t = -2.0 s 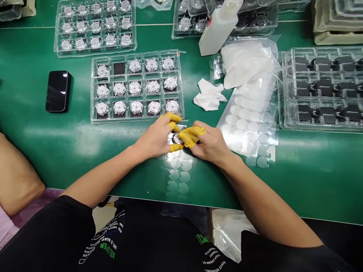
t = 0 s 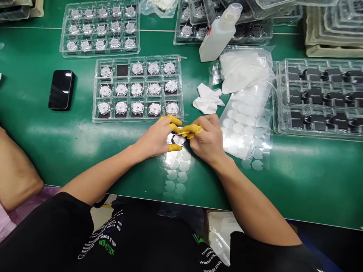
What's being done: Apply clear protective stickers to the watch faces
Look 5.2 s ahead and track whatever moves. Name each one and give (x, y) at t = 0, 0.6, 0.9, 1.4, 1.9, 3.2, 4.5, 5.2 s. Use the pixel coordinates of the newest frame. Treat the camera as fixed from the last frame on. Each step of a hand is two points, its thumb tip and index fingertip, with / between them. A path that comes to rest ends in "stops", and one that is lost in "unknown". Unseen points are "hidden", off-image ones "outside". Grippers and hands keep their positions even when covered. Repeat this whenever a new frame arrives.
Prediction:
silver watch case: (179, 139) (177, 139) (175, 139) (180, 140) (193, 131) (121, 72) stops
silver watch case: (106, 72) (106, 72) (106, 72) (106, 72) (106, 72) (105, 65) (175, 118) (182, 129)
small yellow pad: (185, 132) (182, 134) (189, 125) (202, 109) (191, 114) stops
left hand: (179, 148)/(181, 135) (179, 147)/(180, 136) (177, 146)/(179, 137) (179, 149)/(180, 135) (181, 145)/(186, 129) (178, 143)/(185, 144) (178, 132)/(175, 110) (179, 139)/(186, 121)
right hand: (195, 129)/(186, 133) (192, 131)/(184, 137) (184, 135)/(182, 143) (205, 122)/(206, 112) (190, 131)/(195, 128) (105, 66)/(109, 58) (188, 138)/(188, 132) (198, 122)/(205, 105)

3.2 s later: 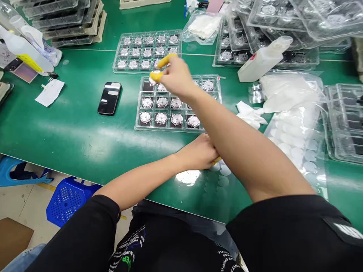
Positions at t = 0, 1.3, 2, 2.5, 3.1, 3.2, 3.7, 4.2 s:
silver watch case: (154, 78) (220, 130) (228, 141) (223, 139) (219, 141) (219, 139) (219, 139) (219, 142)
white wiping cloth: (250, 120) (250, 120) (250, 120) (269, 146) (247, 148) (242, 141) (245, 139) (243, 149)
left hand: (218, 156)/(225, 158) (222, 144)/(220, 122) (223, 152)/(233, 134) (221, 153)/(225, 133) stops
right hand: (154, 79)/(158, 73) (227, 152)/(226, 145) (248, 136)/(254, 120) (240, 138)/(240, 137) (226, 141)/(224, 140) (226, 138)/(226, 138) (228, 139)/(227, 138) (223, 144)/(224, 139)

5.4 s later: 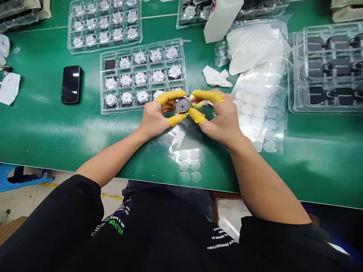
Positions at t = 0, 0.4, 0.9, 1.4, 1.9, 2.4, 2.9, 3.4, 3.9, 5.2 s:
silver watch case: (182, 105) (184, 113) (186, 114) (185, 113) (187, 116) (188, 117) (188, 118) (183, 111) stops
white wiping cloth: (203, 104) (205, 102) (208, 99) (212, 95) stops
left hand: (185, 117)/(183, 94) (183, 120)/(189, 107) (183, 120)/(191, 106) (182, 120)/(189, 105) (183, 121)/(192, 109) (184, 125)/(194, 108) (183, 127)/(195, 111) (184, 124)/(186, 104) stops
right hand: (190, 112)/(192, 97) (192, 110)/(197, 93) (193, 114)/(199, 94) (194, 111)/(206, 87) (193, 108)/(196, 104) (191, 110)/(193, 105) (196, 110)/(198, 108) (189, 110)/(191, 110) (185, 109)/(188, 112) (184, 110)/(187, 113)

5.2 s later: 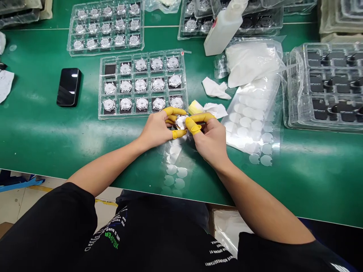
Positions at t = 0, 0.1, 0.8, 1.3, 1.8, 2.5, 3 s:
right hand: (184, 120)/(186, 122) (183, 120)/(186, 122) (216, 106)/(203, 115) (176, 133)/(185, 122) (192, 110)/(190, 125) (183, 124)/(187, 127) (183, 131)/(185, 124)

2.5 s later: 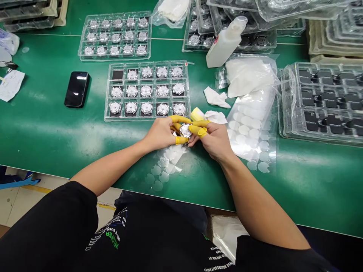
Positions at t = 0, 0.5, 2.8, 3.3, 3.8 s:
silver watch case: (186, 131) (186, 127) (116, 72) stops
left hand: (185, 140)/(191, 123) (187, 140)/(190, 121) (183, 139)/(190, 142) (183, 135)/(192, 137) (183, 136)/(190, 137)
right hand: (187, 128)/(190, 132) (186, 136)/(188, 129) unknown

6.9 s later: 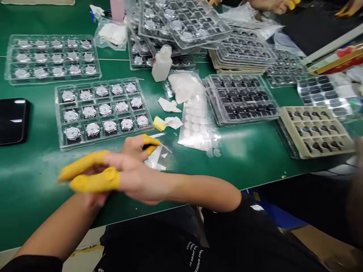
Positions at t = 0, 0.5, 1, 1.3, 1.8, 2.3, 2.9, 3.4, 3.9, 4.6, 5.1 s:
small yellow pad: (159, 123) (159, 123) (159, 123) (159, 123) (159, 123) (159, 123) (159, 123) (161, 134) (147, 126) (124, 113) (127, 113)
clear tray of watch cases: (104, 110) (104, 110) (104, 110) (104, 110) (104, 110) (105, 113) (111, 117) stops
metal tweezers: (166, 148) (154, 128) (155, 132) (155, 132) (164, 140) (163, 144) (164, 146) (163, 144) (163, 144) hidden hidden
left hand: (155, 147)/(160, 146) (147, 133)/(150, 132) (152, 139)/(155, 134) (152, 138)/(153, 134) (155, 144)/(160, 140) (156, 147)/(161, 143) stops

